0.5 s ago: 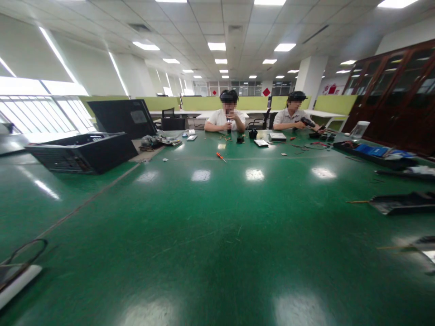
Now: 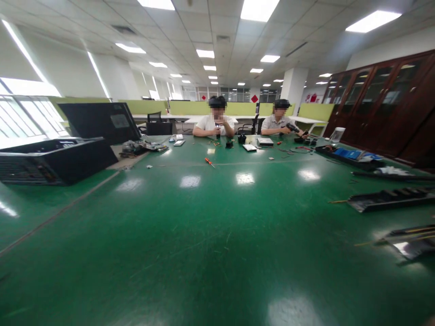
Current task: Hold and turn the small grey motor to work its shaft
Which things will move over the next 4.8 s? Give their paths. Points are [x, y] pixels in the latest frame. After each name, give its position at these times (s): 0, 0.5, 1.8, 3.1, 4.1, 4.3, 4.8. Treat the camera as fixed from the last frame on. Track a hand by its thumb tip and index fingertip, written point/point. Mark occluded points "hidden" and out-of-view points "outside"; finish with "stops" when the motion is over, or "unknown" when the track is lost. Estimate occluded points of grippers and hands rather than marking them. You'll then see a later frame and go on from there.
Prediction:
small grey motor with shaft: hidden [157, 256] [214, 237] stops

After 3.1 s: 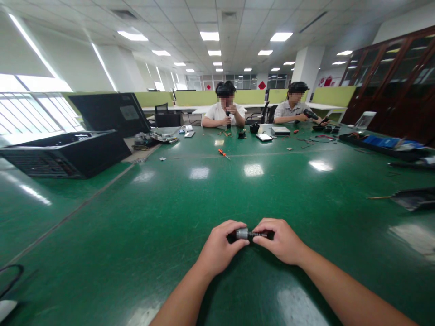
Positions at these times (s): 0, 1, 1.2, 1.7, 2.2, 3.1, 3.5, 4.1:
left hand: [247, 241]/[248, 230] [245, 240]/[246, 228] [244, 240]/[245, 227] [245, 241]/[245, 227] [244, 239]/[243, 226] [244, 239]/[241, 224] [243, 236]/[240, 222] [242, 234]/[239, 221]
right hand: [255, 238]/[251, 238] [256, 237]/[254, 236] [255, 237]/[255, 237] [255, 237]/[255, 238] [256, 236]/[255, 236] [256, 236]/[257, 235] [257, 233]/[258, 232] [257, 232]/[260, 232]

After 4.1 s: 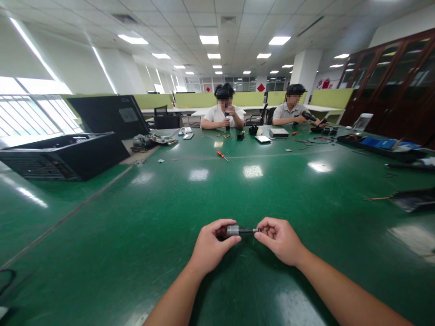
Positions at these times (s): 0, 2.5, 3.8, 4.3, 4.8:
right hand: [255, 234]/[257, 234] [261, 248]/[256, 245] [255, 261]/[249, 251] [252, 245]/[247, 218] [253, 246]/[246, 235]

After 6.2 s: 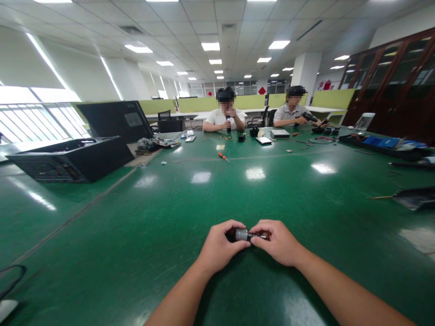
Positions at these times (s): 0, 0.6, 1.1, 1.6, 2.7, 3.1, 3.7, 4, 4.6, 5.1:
small grey motor with shaft: [242, 235] [242, 234] [242, 235] [241, 234] [240, 232] [240, 231] [239, 230] stops
left hand: [248, 244]/[247, 230] [248, 244]/[247, 230] [248, 244]/[246, 230] [248, 242]/[246, 228] [246, 240]/[244, 227] [247, 240]/[243, 226] [246, 238]/[242, 225] stops
right hand: [252, 239]/[248, 238] [253, 239]/[249, 239] [255, 241]/[250, 238] [254, 240]/[250, 238] [254, 237]/[253, 237] [254, 236]/[253, 237] [255, 234]/[254, 234] [255, 231]/[254, 231] [255, 233]/[254, 231] [256, 228]/[257, 229]

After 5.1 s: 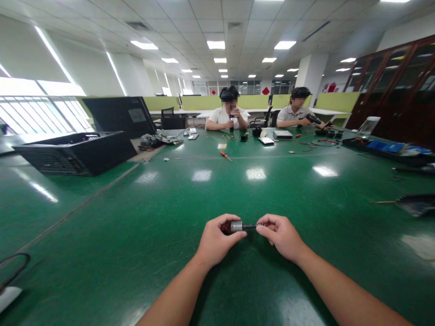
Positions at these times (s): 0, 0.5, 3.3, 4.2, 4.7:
small grey motor with shaft: [237, 226] [237, 226] hidden hidden [148, 276]
right hand: [257, 228]/[257, 228] [258, 227]/[258, 228] [259, 243]/[247, 241] stops

